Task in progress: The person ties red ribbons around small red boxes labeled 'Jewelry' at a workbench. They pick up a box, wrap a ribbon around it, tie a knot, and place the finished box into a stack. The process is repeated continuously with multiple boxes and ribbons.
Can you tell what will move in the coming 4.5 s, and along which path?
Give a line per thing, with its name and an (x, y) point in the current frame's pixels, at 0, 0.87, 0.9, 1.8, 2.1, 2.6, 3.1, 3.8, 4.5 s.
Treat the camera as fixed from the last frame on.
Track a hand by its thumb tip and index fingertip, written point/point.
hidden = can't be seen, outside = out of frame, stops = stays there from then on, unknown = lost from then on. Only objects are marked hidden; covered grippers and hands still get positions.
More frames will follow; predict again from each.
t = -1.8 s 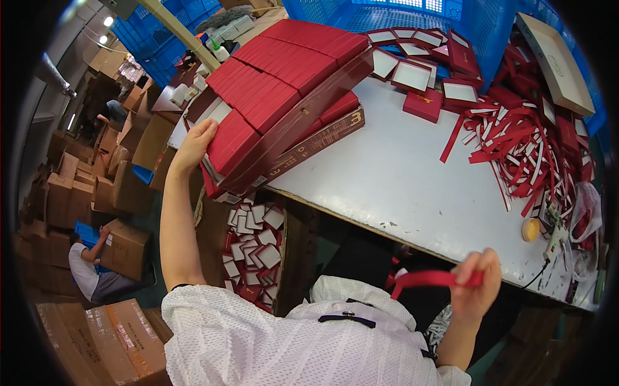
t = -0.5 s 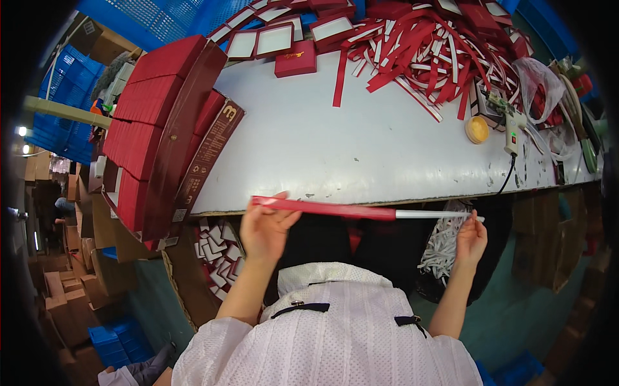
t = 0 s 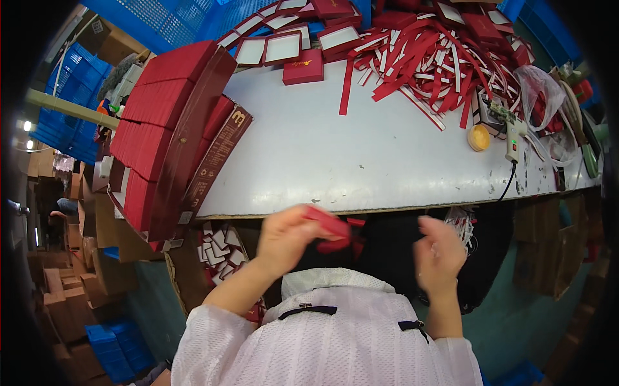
red Jewelry box lid: (283, 47) (333, 73) (340, 83) (371, 227) (373, 172) (370, 185) (373, 186) (373, 178) (381, 191)
red ribbon strip: (331, 227) (427, 236) (424, 233) (434, 186) (424, 187) (396, 227) (392, 225) (390, 210) (382, 209)
left hand: (315, 224)/(332, 217) (296, 77)/(314, 77) (296, 88)/(324, 86) (329, 161)/(376, 184) (364, 205)/(371, 178) (345, 182)/(369, 172) (363, 208)/(371, 183) (373, 188)/(374, 167) (324, 171)/(345, 167)
right hand: (413, 240)/(428, 220) (427, 228)/(412, 240) (425, 217)/(409, 230) (416, 212)/(426, 197) (414, 193)/(411, 192) (398, 232)/(406, 241) (401, 234)/(410, 244) (404, 221)/(411, 231) (425, 212)/(424, 197)

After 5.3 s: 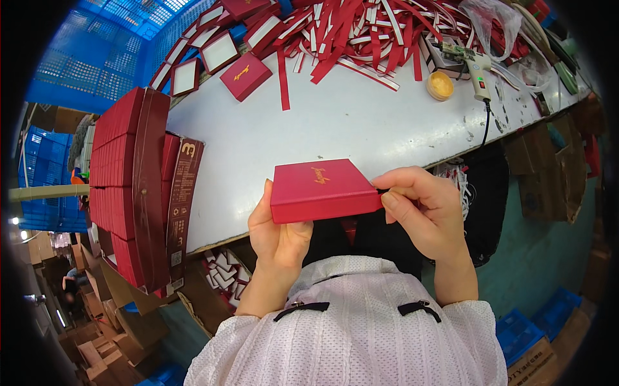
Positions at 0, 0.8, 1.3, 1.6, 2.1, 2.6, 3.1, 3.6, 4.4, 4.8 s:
red Jewelry box lid: (324, 190) (325, 173) (335, 177) (325, 174) (333, 174) (344, 180) (344, 199) (326, 192) (114, 247) hidden
red ribbon strip: (331, 207) (344, 196) (347, 192) (333, 188) (344, 194) (383, 213) (367, 203) (326, 192) hidden hidden
red ribbon strip: hidden hidden hidden hidden hidden hidden hidden hidden (365, 84) (282, 189)
left hand: (263, 182)/(281, 173) (309, 180)/(327, 166) (279, 172)/(305, 165) (284, 183)/(319, 166) (280, 168)/(305, 163) (309, 167)/(338, 159) (317, 175)/(346, 164) (333, 197)/(319, 174) (114, 263)/(121, 257) (163, 232)/(150, 217)
right hand: (391, 198)/(382, 187) (376, 201)/(383, 173) (397, 178)/(389, 165) (380, 196)/(376, 178) (394, 176)/(392, 160) (405, 190)/(413, 174) (402, 169)/(420, 137) (340, 178)/(339, 190) (384, 98)/(384, 96) (314, 183)/(308, 156)

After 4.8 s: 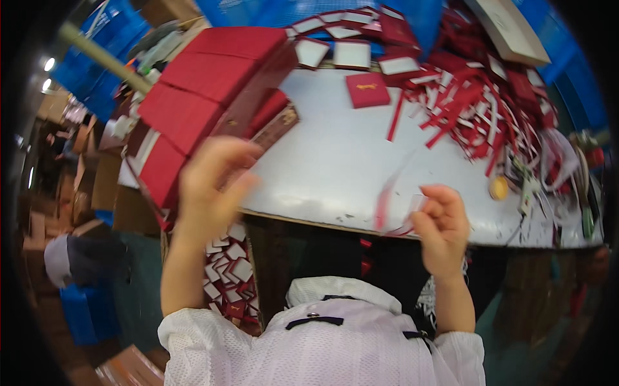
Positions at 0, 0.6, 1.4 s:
red ribbon strip: (387, 205) (419, 224) (342, 229)
left hand: (253, 174)/(252, 151) (415, 232)/(420, 240) (270, 200)/(277, 194)
right hand: (416, 213)/(423, 193) (429, 243)/(436, 227) (480, 279)/(478, 274)

